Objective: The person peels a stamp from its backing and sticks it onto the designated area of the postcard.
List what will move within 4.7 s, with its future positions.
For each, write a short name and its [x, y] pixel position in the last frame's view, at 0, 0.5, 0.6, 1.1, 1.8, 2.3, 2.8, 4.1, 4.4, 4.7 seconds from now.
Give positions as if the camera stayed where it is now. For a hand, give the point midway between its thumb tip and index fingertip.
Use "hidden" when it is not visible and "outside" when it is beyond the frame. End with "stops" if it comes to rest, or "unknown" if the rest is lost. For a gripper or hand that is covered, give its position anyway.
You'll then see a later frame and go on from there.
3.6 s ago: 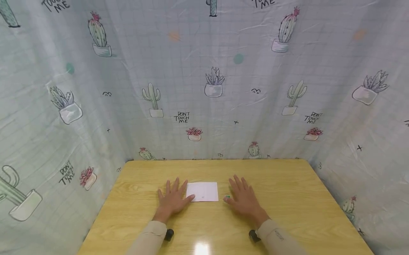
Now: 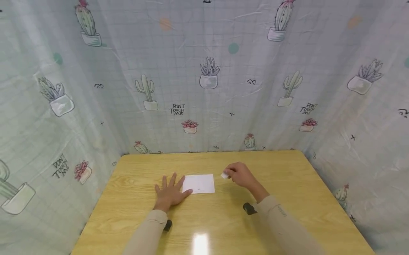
green postage stamp: [224, 176] [224, 171] [223, 170] [219, 167] [216, 164] [215, 166] [214, 167] [214, 169] [211, 166] [212, 166]
right hand: [224, 174] [221, 168] [221, 166] [216, 163] [213, 162] [211, 162] [211, 164] [211, 165] [212, 169] [211, 169]

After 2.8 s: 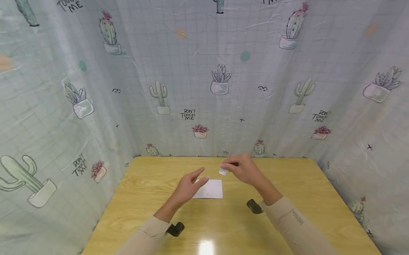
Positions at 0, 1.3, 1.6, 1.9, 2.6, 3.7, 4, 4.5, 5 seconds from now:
left hand: [205, 173] [221, 173] [218, 171] [219, 172] [219, 174] [224, 175] [225, 176] [223, 171] [223, 172]
right hand: [220, 168] [221, 169] [221, 173] [220, 173] [220, 174] [223, 175] [224, 175] [226, 174] [229, 174]

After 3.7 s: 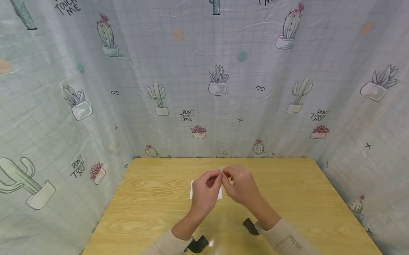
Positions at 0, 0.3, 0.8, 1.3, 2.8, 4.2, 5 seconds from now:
small white stamp backing paper: hidden hidden hidden hidden [239, 171] [251, 178] [229, 206]
right hand: [221, 175] [222, 175] [224, 174] [227, 174] [242, 173] [256, 180] [253, 182]

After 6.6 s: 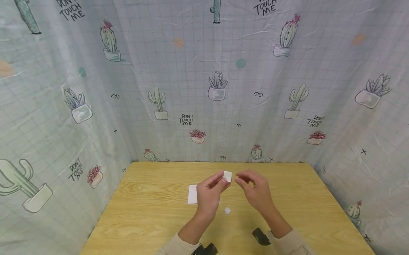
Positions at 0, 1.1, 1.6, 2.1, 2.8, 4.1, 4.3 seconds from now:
green postage stamp: [228, 176] [228, 178] [229, 178] [229, 182] [231, 185] [228, 187] [228, 187]
left hand: [224, 176] [225, 177] [227, 179] [229, 182] [231, 184] [227, 183] [226, 182]
right hand: [235, 179] [230, 181] [230, 181] [231, 184] [232, 188] [227, 184] [227, 183]

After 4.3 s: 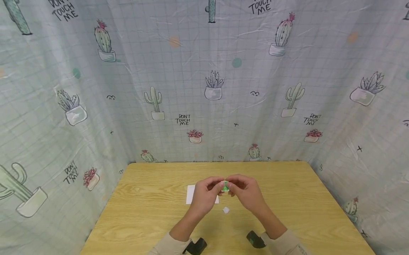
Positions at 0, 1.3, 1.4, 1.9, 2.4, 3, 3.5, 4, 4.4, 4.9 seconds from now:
left hand: [224, 182] [212, 183] [209, 184] [199, 185] [193, 187] [192, 190] unknown

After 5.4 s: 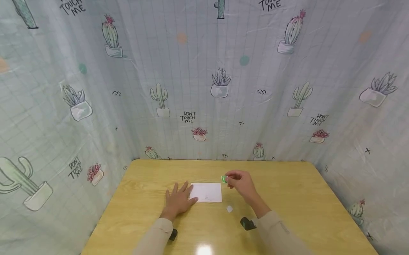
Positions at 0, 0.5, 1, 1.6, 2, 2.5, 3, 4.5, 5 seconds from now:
green postage stamp: [224, 179] [223, 177] [223, 176] [223, 177] [222, 178] [220, 179] [219, 180] [218, 184] [218, 185]

